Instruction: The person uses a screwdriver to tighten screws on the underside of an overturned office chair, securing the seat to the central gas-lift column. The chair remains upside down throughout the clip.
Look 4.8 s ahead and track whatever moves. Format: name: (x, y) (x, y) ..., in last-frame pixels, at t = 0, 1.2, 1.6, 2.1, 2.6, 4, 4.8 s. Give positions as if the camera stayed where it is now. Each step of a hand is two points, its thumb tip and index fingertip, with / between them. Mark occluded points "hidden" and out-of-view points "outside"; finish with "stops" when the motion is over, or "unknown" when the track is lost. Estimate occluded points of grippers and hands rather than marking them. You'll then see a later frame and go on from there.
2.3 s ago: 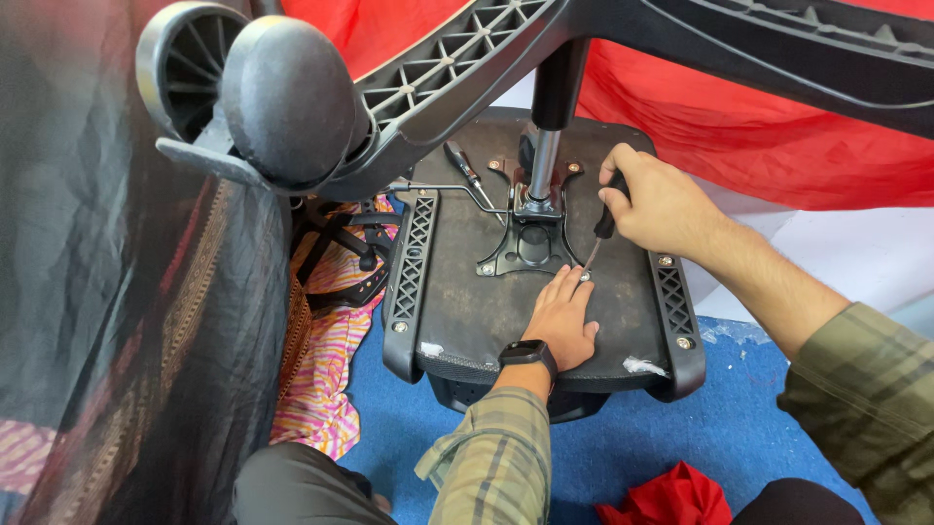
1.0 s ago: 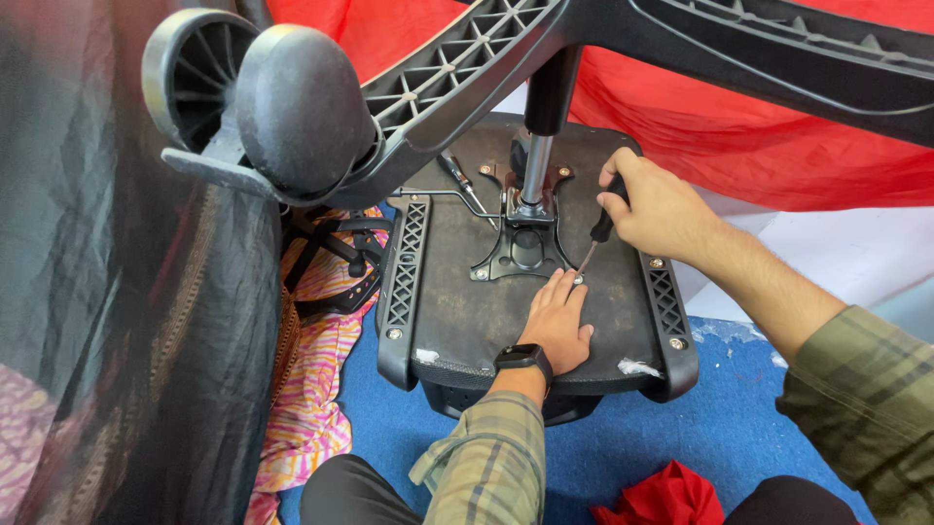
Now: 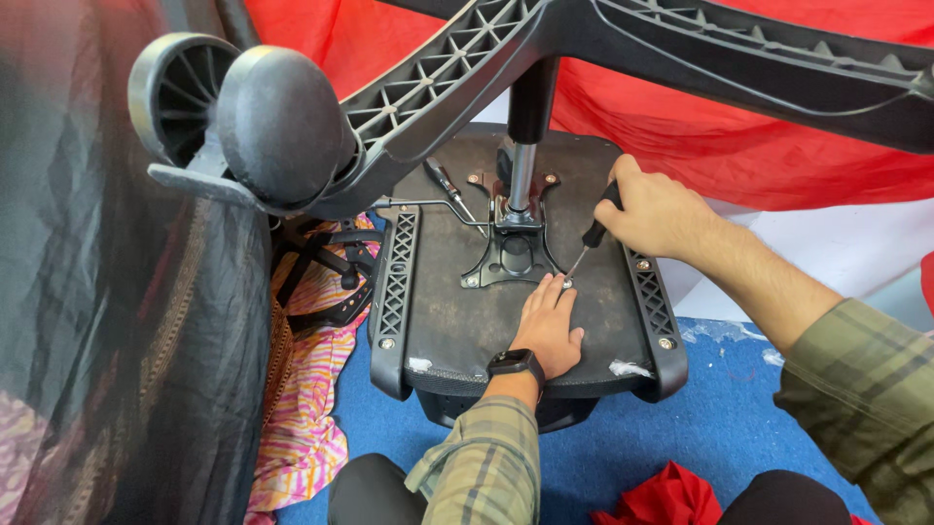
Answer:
right hand: (607, 206)/(624, 184) (583, 210)/(602, 191) (584, 203)/(592, 185) (586, 204)/(594, 182) (584, 202)/(591, 181) (597, 236)/(594, 210) (598, 242)/(593, 214)

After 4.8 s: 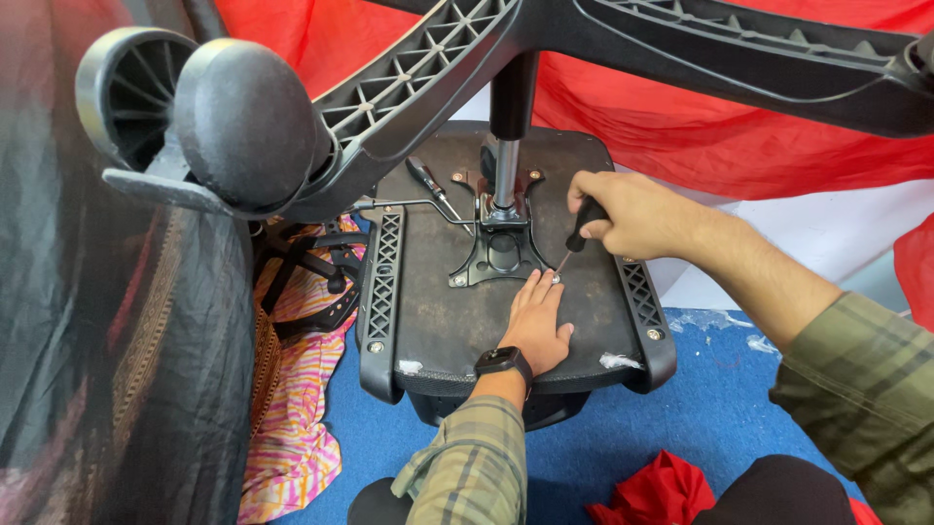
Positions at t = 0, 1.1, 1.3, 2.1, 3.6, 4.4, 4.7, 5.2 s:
black-handled screwdriver: (578, 235) (581, 230) (579, 239) (568, 268) (586, 244) (592, 232) (589, 229) (584, 228)
black office chair: (504, 233) (504, 233) (504, 233) (511, 226) (534, 219) stops
left hand: (569, 328)/(559, 285) (532, 306)/(533, 289) (485, 298)/(476, 276) (475, 289)/(470, 258) (555, 301)/(540, 268) (552, 302)/(548, 265) stops
right hand: (585, 237)/(579, 209) (564, 211)/(607, 192) (584, 240)/(576, 219) (596, 279)/(577, 256) (601, 246)/(595, 216) (599, 229)/(602, 198) (599, 222)/(602, 193) (582, 219)/(599, 190)

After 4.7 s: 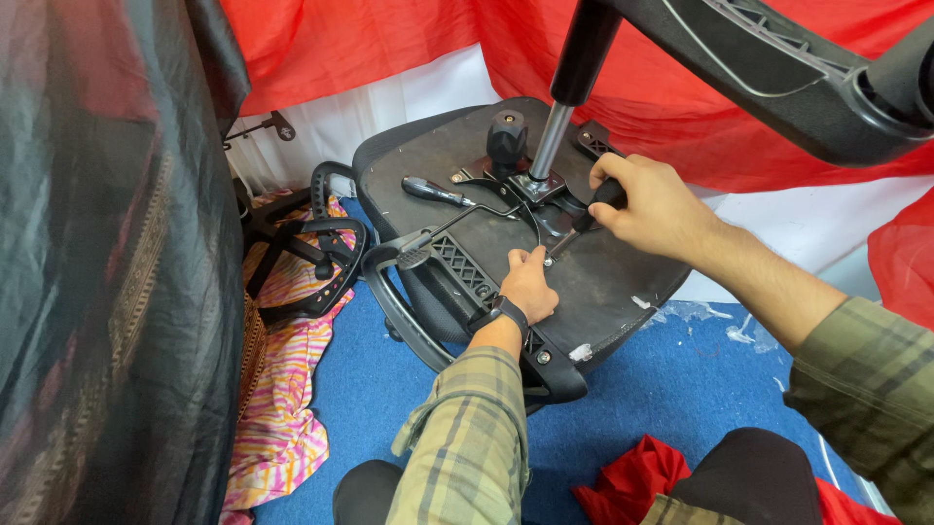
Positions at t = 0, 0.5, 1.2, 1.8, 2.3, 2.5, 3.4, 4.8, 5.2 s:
black-handled screwdriver: (587, 217) (581, 216) (565, 212) (559, 214) (557, 212) (559, 212) stops
right hand: (596, 211)/(600, 182) (580, 207)/(597, 179) (575, 189)/(586, 171) (559, 189)/(564, 170) (563, 185)/(573, 164) (560, 183)/(568, 163) (579, 192)/(579, 165) (569, 186)/(578, 154) (570, 183)/(585, 166)

